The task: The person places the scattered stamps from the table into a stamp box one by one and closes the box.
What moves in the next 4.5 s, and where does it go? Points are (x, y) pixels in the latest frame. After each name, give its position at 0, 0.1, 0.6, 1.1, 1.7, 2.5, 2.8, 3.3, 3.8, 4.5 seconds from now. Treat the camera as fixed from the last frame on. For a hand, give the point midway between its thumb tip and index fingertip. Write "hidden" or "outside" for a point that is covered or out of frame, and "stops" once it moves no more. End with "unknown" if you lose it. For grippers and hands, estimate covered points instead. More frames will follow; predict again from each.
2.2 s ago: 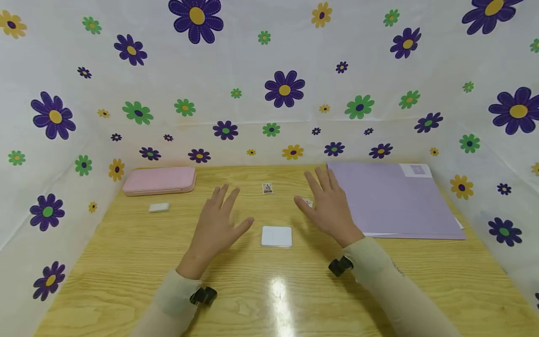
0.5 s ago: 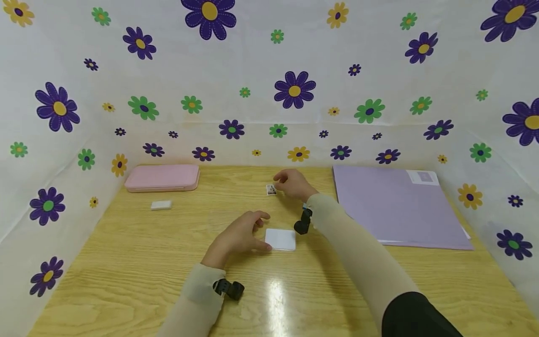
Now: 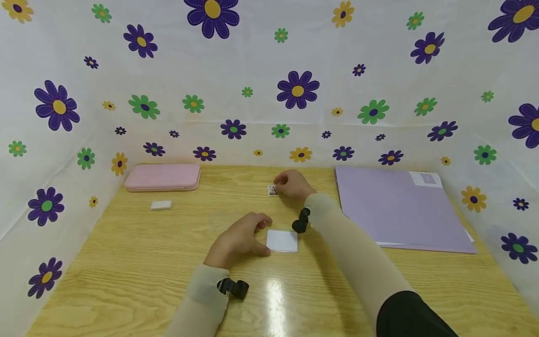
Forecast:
stamp with brown picture: (273, 190) (273, 190) (273, 190) (272, 188) (269, 184) (274, 197) (277, 204) (277, 220) (276, 228) (273, 238)
right hand: (276, 185) (276, 186) (277, 186) (279, 183) (276, 181) (282, 193) (284, 199) (283, 213) (280, 220) (278, 229)

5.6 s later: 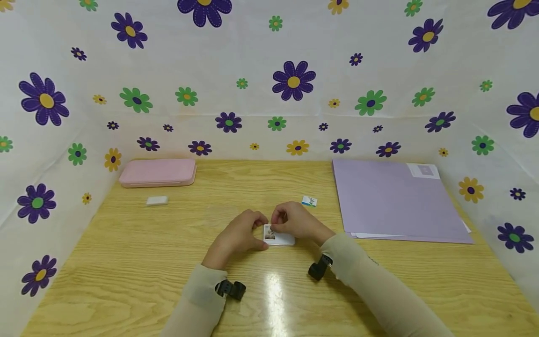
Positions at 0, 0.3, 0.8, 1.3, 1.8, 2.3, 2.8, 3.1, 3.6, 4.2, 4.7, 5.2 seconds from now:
right hand: (274, 225) (274, 226) (274, 226) (275, 224) (282, 215) (293, 204) (302, 197) (307, 195) (311, 196) stops

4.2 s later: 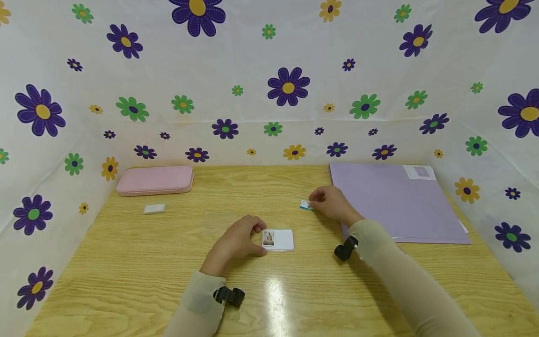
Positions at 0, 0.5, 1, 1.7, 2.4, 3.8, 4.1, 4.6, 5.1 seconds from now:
white stamp with blue-green stripe: (307, 205) (306, 205) (306, 205) (306, 207) (300, 209) (288, 228) (286, 232) (284, 237) (283, 238)
right hand: (310, 201) (310, 203) (309, 202) (309, 202) (303, 204) (291, 221) (288, 225) (286, 230) (285, 231)

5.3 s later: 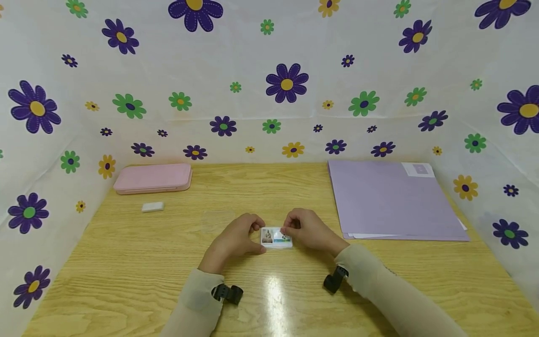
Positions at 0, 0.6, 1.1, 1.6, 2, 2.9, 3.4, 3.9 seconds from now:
left hand: (267, 236) (267, 236) (267, 236) (267, 236) (268, 231) (249, 219) (231, 215) (221, 218)
right hand: (284, 229) (283, 228) (284, 228) (284, 221) (282, 217) (261, 207) (252, 205) (239, 209)

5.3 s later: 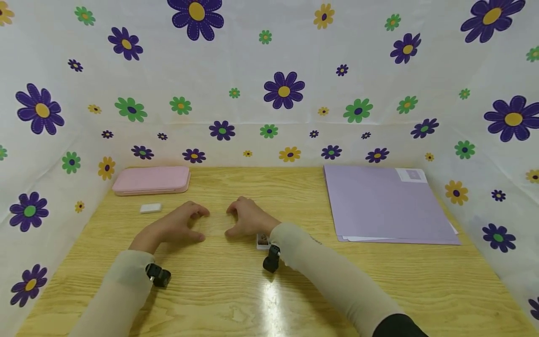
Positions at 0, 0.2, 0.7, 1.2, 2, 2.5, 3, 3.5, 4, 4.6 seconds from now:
clear plastic box lid: (216, 225) (217, 225) (225, 224) (236, 226) (262, 229) (269, 232) (273, 237) (273, 239) (273, 240) hidden
left hand: (211, 223) (211, 223) (219, 221) (229, 224) (253, 227) (261, 229) (266, 233) (266, 236) (265, 237) unknown
right hand: (229, 221) (230, 221) (238, 219) (250, 223) (273, 226) (282, 229) (285, 233) (285, 236) (284, 238) unknown

